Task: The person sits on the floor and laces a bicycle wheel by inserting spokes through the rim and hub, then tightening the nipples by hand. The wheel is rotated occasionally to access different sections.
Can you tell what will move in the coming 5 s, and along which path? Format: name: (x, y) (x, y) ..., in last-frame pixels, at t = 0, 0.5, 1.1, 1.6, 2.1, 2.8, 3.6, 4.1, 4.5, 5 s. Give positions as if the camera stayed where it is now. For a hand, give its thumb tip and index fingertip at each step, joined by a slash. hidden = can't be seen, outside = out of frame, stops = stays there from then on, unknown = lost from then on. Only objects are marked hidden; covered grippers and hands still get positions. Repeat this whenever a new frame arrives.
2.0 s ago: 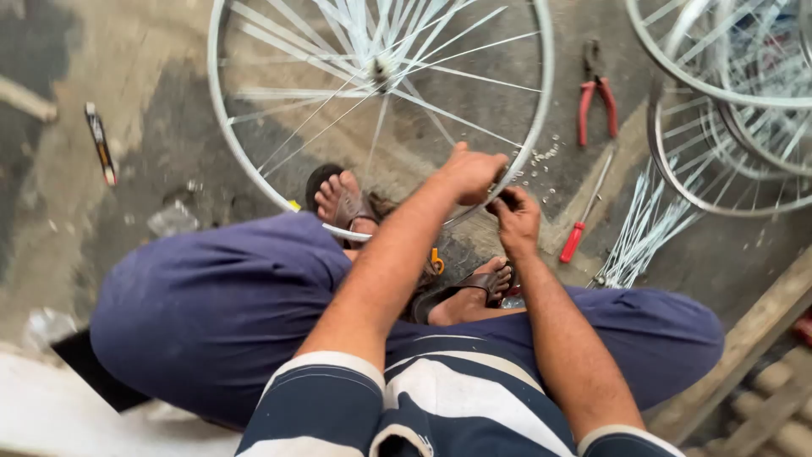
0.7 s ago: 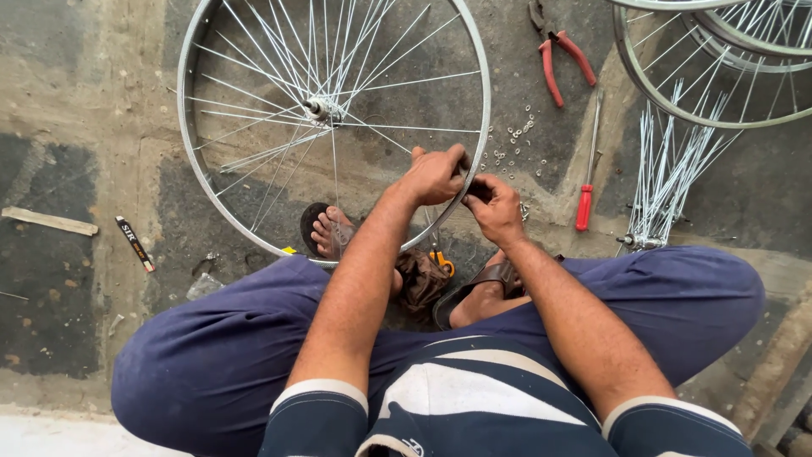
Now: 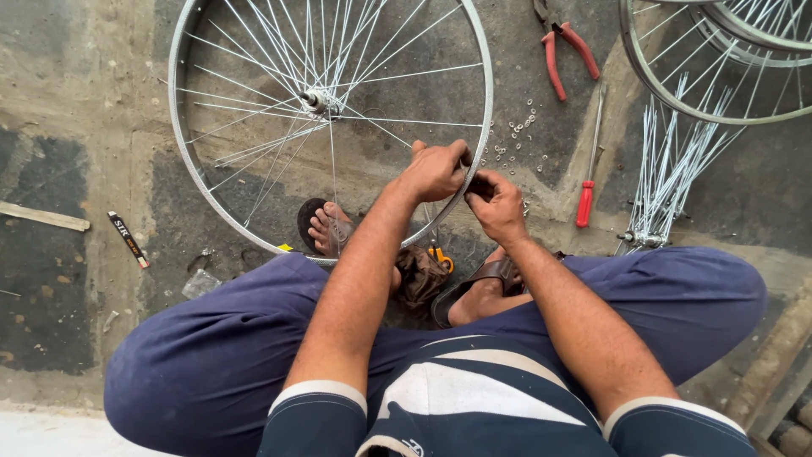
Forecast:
bicycle wheel with partly laced spokes: (330, 103) (326, 102) (324, 101) (320, 101) (326, 136) (324, 94) (322, 104) (326, 89) (331, 95) (325, 118)
left hand: (457, 174)/(463, 165) (460, 151)/(464, 140) (485, 148)/(487, 127) (493, 152)/(491, 146) (483, 140)/(479, 132) (475, 133)/(475, 125) (467, 159)/(471, 148) (317, 124)/(317, 132) (298, 116)/(308, 110) (295, 104)/(297, 103)
right hand: (469, 195)/(469, 177) (509, 153)/(514, 147) (502, 144)/(510, 135) (512, 177)/(519, 170) (518, 180)/(518, 174) (482, 148)/(483, 140) (480, 157)/(482, 147) (424, 208)/(420, 199) (426, 219)/(422, 215) (420, 218)/(416, 214)

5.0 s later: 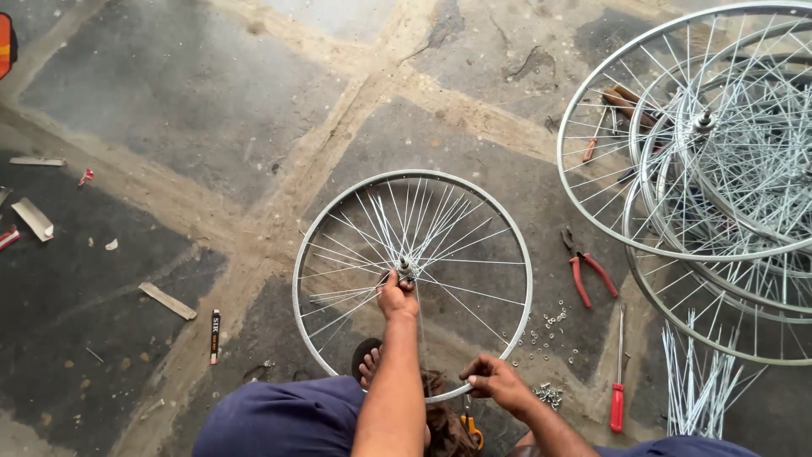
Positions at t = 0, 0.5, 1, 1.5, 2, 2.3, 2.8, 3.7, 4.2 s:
bicycle wheel with partly laced spokes: (411, 282) (418, 271) (418, 268) (425, 261) stops
left hand: (390, 269)/(392, 269) (388, 277)/(393, 278) (402, 299)/(399, 304) (456, 317)/(457, 326) (489, 306)/(482, 304) (491, 314)/(483, 312) (503, 323)/(498, 326) (509, 314)/(510, 321) (510, 316)/(511, 322)
right hand: (471, 379)/(467, 375) (485, 367)/(481, 364) (487, 358)/(484, 355) (490, 346)/(487, 344) (493, 361)/(490, 352) (497, 365)/(492, 356) (513, 356)/(508, 348) (522, 331)/(531, 325) (524, 330)/(531, 326)

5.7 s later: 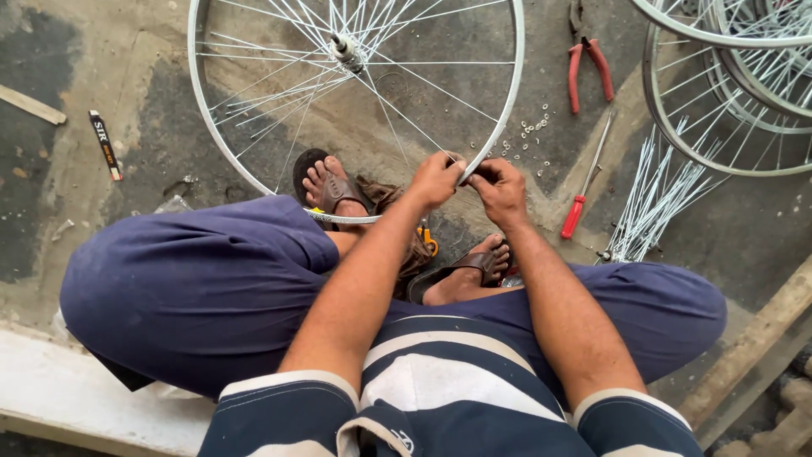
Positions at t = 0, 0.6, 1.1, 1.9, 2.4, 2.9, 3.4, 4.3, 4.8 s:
bicycle wheel with partly laced spokes: (355, 58) (358, 54) (355, 60) (357, 56) (356, 57) (348, 61) (340, 76) (344, 60) (369, 61)
left hand: (465, 160)/(459, 162) (465, 161)/(459, 165) (466, 165)/(458, 173) (470, 160)/(465, 168) (467, 159)/(458, 170) (465, 159)/(460, 166) (465, 149)/(454, 163) (490, 157)/(490, 144) (510, 164)/(511, 157)
right hand: (472, 176)/(474, 169) (471, 178)/(474, 169) (526, 155)/(529, 141) (545, 144)/(549, 136) (538, 142)/(544, 139) (536, 143)/(546, 142) (502, 197)/(507, 194) (501, 163)/(505, 159) (512, 174)/(510, 163)

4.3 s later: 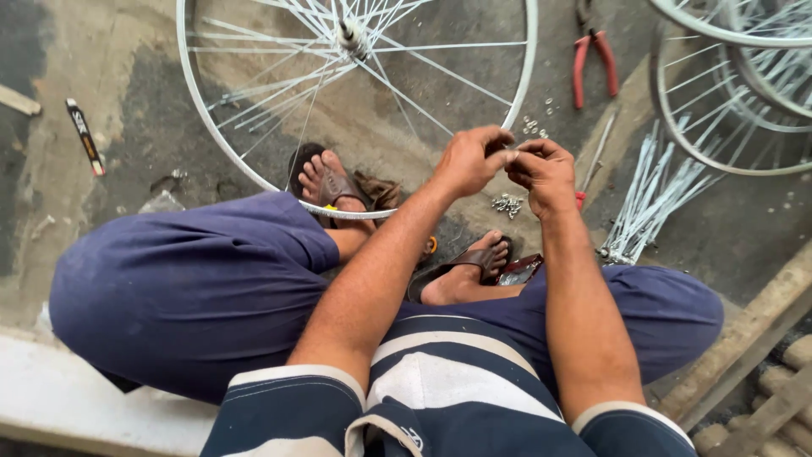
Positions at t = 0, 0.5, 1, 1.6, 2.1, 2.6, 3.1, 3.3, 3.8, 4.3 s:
bicycle wheel with partly laced spokes: (357, 46) (384, 47) (387, 45) (374, 37) (369, 37) (359, 41) (364, 44) (366, 47) (371, 53) (377, 51)
left hand: (509, 150)/(508, 136) (530, 157)/(530, 149) (526, 160)/(530, 152) (451, 158)/(436, 153) (459, 153)/(450, 140) (467, 149)/(457, 137) (470, 150)/(457, 141) (483, 158)/(483, 144) (480, 186)/(479, 164) (472, 175)/(479, 157)
right hand: (516, 155)/(521, 151) (532, 168)/(530, 156) (536, 169)/(539, 161) (533, 176)/(540, 167) (497, 178)/(506, 173) (477, 172)/(490, 166) (490, 169)/(496, 163) (492, 175)/(493, 167) (480, 187)/(479, 178) (474, 187)/(478, 180)

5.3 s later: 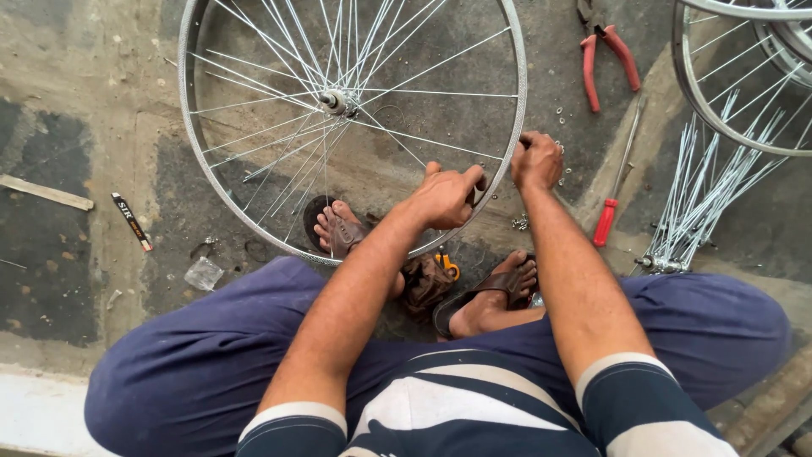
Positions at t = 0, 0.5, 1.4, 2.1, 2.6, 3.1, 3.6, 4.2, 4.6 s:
bicycle wheel with partly laced spokes: (351, 103) (355, 102) (339, 112) (334, 110) (338, 96) (334, 97) (325, 109) (315, 113) (324, 101)
left hand: (462, 203)/(477, 190) (465, 197)/(477, 184) (466, 185)/(481, 172) (465, 157)/(466, 140) (322, 149)/(316, 143) (332, 134)/(340, 129) (315, 122)/(299, 112) (308, 135)/(284, 130) (339, 125)/(324, 126)
right hand: (520, 144)/(521, 136) (516, 129)/(515, 138) (536, 199)/(533, 192) (518, 203)/(523, 196) (460, 219)/(456, 205) (431, 217)/(430, 211) (415, 243)/(412, 237) (428, 219)/(427, 212) (431, 208)/(432, 202)

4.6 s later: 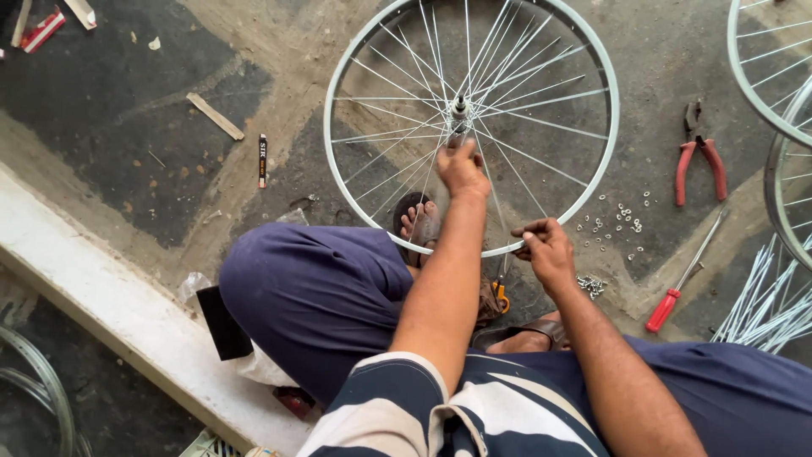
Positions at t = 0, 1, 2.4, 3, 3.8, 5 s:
left hand: (471, 141)/(455, 139) (524, 225)/(513, 223) (544, 211)/(541, 216) (547, 208)/(545, 201) (531, 233)/(537, 221) (527, 237)/(538, 225)
right hand: (527, 233)/(528, 229) (546, 221)/(547, 217) (554, 230)/(565, 225) (547, 237)/(546, 230) (538, 244)/(538, 241) (532, 249)/(536, 244)

